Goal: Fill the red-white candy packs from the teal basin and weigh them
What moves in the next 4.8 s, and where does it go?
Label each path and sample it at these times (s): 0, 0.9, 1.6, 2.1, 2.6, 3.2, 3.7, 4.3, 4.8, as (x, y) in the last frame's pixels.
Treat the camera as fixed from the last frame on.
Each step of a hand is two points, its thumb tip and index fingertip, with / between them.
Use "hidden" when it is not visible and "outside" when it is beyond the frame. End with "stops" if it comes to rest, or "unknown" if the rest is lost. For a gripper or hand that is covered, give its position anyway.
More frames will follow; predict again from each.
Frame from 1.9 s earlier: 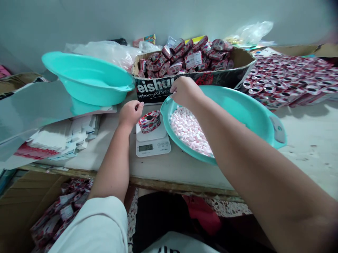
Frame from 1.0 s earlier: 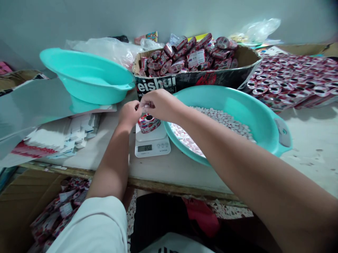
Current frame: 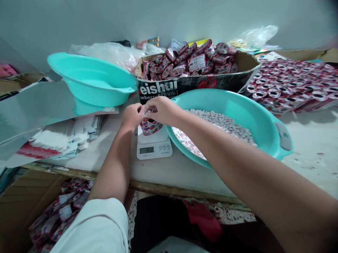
right hand: (148, 115)/(145, 115) (180, 121)/(182, 119) (176, 125)/(182, 124) (174, 116)/(177, 113) (174, 105)/(174, 100) (154, 117)/(152, 118) (155, 117)/(148, 119) (165, 106)/(157, 107) (161, 110)/(154, 110)

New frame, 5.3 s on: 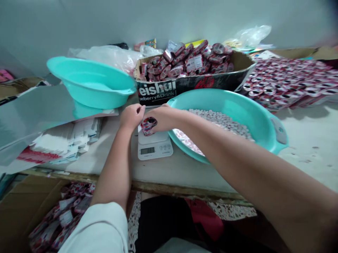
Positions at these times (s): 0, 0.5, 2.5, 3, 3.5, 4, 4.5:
red-white candy pack: (149, 126) (216, 46) (293, 113) (270, 105) (262, 104) stops
right hand: (151, 131)/(144, 122) (199, 65)/(193, 50) (280, 120)/(287, 115) (256, 113)/(261, 117) (251, 116)/(253, 121) (269, 126)/(275, 126) (305, 120)/(303, 106)

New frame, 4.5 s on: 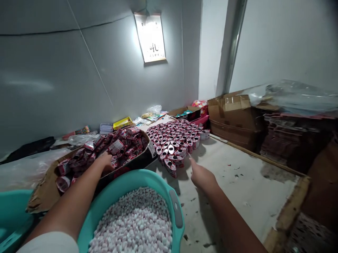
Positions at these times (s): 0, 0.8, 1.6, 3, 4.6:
red-white candy pack: (112, 162) (106, 214) (112, 223) (111, 220) (111, 220)
left hand: (114, 168)/(112, 159) (105, 222)/(110, 205) (108, 235)/(112, 222) (109, 232)/(111, 216) (108, 233)/(110, 222)
right hand: (195, 171)/(191, 159) (148, 246)/(125, 216) (121, 225)/(118, 215) (134, 235)/(125, 217) unknown

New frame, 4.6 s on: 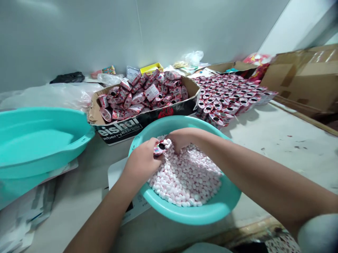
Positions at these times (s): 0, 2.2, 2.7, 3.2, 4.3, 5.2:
red-white candy pack: (162, 147) (156, 139) (157, 146) (157, 143) (153, 139) (158, 144)
left hand: (160, 155)/(161, 148) (156, 146)/(156, 135) (161, 152)/(160, 145) (160, 150)/(159, 142) (157, 146)/(151, 136) (158, 152)/(156, 142)

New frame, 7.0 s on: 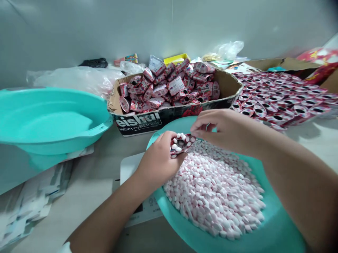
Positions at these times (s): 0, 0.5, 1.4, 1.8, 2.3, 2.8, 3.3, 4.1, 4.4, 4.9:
red-white candy pack: (182, 145) (180, 145) (176, 140) (115, 160) (134, 163) (134, 163) (133, 164) (156, 136) (165, 143) (163, 140)
left hand: (182, 152)/(180, 141) (184, 152)/(182, 140) (183, 151)/(175, 123) (128, 166)/(100, 138) (113, 156)/(109, 143) (113, 151)/(110, 143) (135, 174)/(129, 145) (165, 148)/(151, 121) (161, 150)/(169, 133) (159, 149)/(171, 130)
right hand: (192, 131)/(192, 137) (191, 136)/(183, 140) (196, 122)/(187, 122) (190, 129)/(182, 125) unknown

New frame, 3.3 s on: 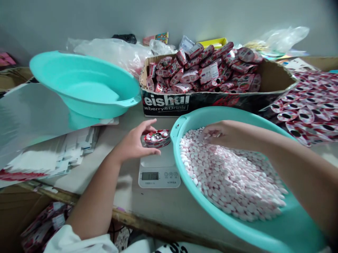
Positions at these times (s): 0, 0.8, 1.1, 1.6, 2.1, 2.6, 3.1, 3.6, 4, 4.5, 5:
red-white candy pack: (157, 138) (192, 113) (198, 122) (194, 119) (214, 97) (205, 111) (200, 113) (212, 104) (204, 126) (173, 108) (155, 141)
left hand: (160, 147)/(157, 121) (201, 126)/(193, 97) (194, 128)/(208, 112) (189, 129)/(209, 111) (181, 126)/(184, 112) (184, 126)/(194, 117) (180, 126)/(189, 114) (180, 125)/(183, 122) (196, 134)/(201, 109) (176, 126)/(166, 112) (151, 142)/(146, 122)
right hand: (206, 138)/(203, 141) (235, 104)/(222, 102) (219, 108)/(213, 104) (201, 113)/(200, 118) (242, 91)/(222, 93) (212, 126)/(210, 102) (205, 125)/(207, 106) (213, 117)/(221, 95) (203, 117)/(203, 119) (202, 127)/(208, 126) (204, 155)/(197, 137)

